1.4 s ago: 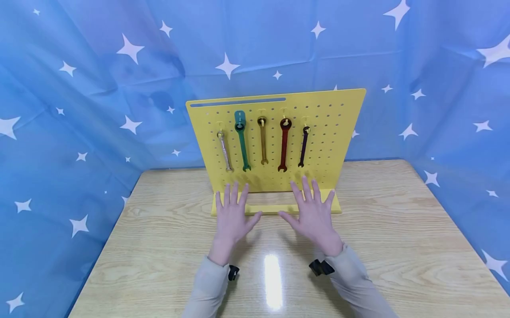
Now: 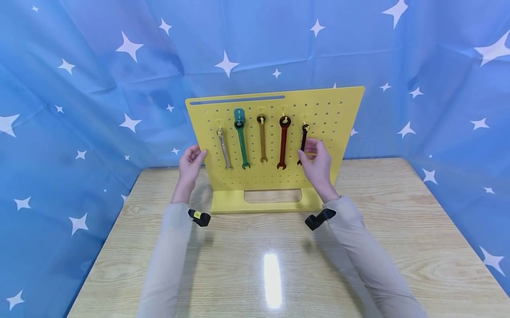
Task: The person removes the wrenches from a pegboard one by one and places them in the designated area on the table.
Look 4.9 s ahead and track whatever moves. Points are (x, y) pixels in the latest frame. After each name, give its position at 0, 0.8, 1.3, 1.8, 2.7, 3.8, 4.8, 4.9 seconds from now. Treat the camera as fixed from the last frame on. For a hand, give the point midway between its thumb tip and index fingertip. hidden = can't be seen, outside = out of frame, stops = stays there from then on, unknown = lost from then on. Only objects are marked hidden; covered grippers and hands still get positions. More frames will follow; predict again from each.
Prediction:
small purple wrench: (303, 145) (304, 147) (305, 150) (306, 153) (311, 154) (345, 175) (360, 214) (359, 217)
right hand: (309, 146) (309, 150) (310, 153) (310, 156) (315, 153) (349, 175) (364, 214) (362, 217)

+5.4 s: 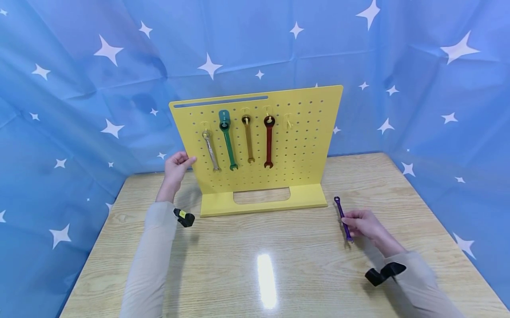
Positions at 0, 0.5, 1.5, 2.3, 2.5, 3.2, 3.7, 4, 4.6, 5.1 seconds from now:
right hand: (347, 222) (349, 225) (344, 207) (314, 175) (308, 170) (286, 153) (278, 142) (276, 142) (274, 144) (273, 146)

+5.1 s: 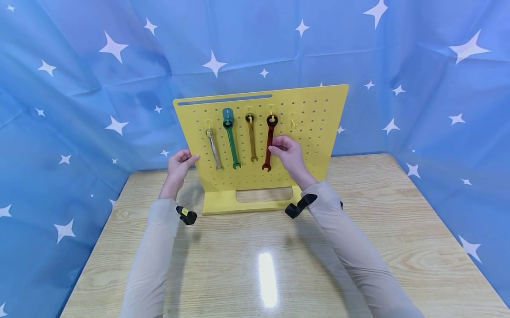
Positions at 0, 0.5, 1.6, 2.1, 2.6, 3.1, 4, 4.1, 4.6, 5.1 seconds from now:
large red wrench: (269, 143) (272, 147) (272, 153) (275, 152) (286, 158) (305, 172) (338, 192) (342, 195) (358, 211) (361, 220)
right hand: (276, 145) (278, 148) (279, 151) (282, 148) (292, 155) (311, 169) (344, 189) (349, 192) (363, 207) (365, 217)

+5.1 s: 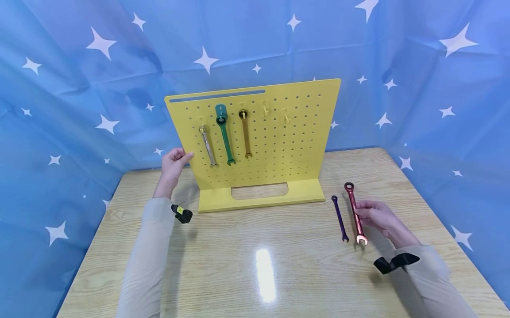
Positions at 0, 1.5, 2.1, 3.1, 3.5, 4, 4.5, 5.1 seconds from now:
right hand: (359, 211) (358, 215) (359, 216) (337, 184) (316, 172) (292, 163) (267, 151) (253, 138)

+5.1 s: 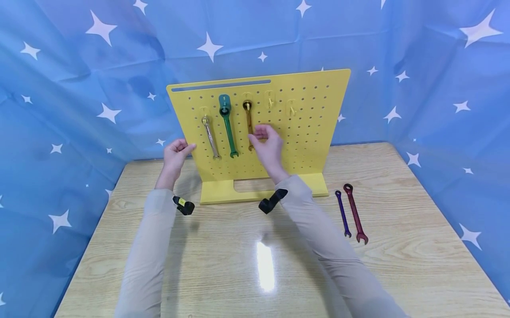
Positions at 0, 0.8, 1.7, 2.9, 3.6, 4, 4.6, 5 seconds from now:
gold wrench: (249, 126) (249, 126) (249, 129) (252, 141) (252, 136) (260, 137) (288, 151) (309, 158)
right hand: (257, 131) (255, 126) (255, 130) (256, 141) (256, 134) (264, 137) (293, 150) (314, 157)

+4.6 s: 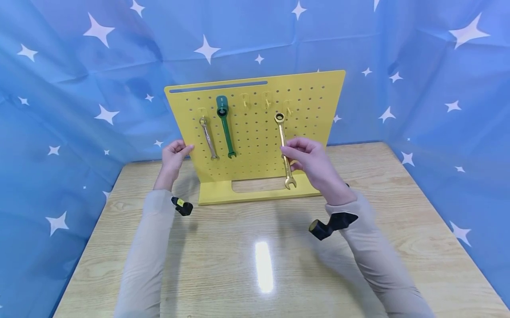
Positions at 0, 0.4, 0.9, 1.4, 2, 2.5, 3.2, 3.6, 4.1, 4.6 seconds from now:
gold wrench: (284, 150) (306, 157) (327, 165) (344, 176) (362, 192) (365, 201) (367, 210) stops
right hand: (289, 150) (310, 156) (331, 164) (348, 174) (367, 190) (368, 198) (369, 208) (371, 209) (371, 211) (370, 202)

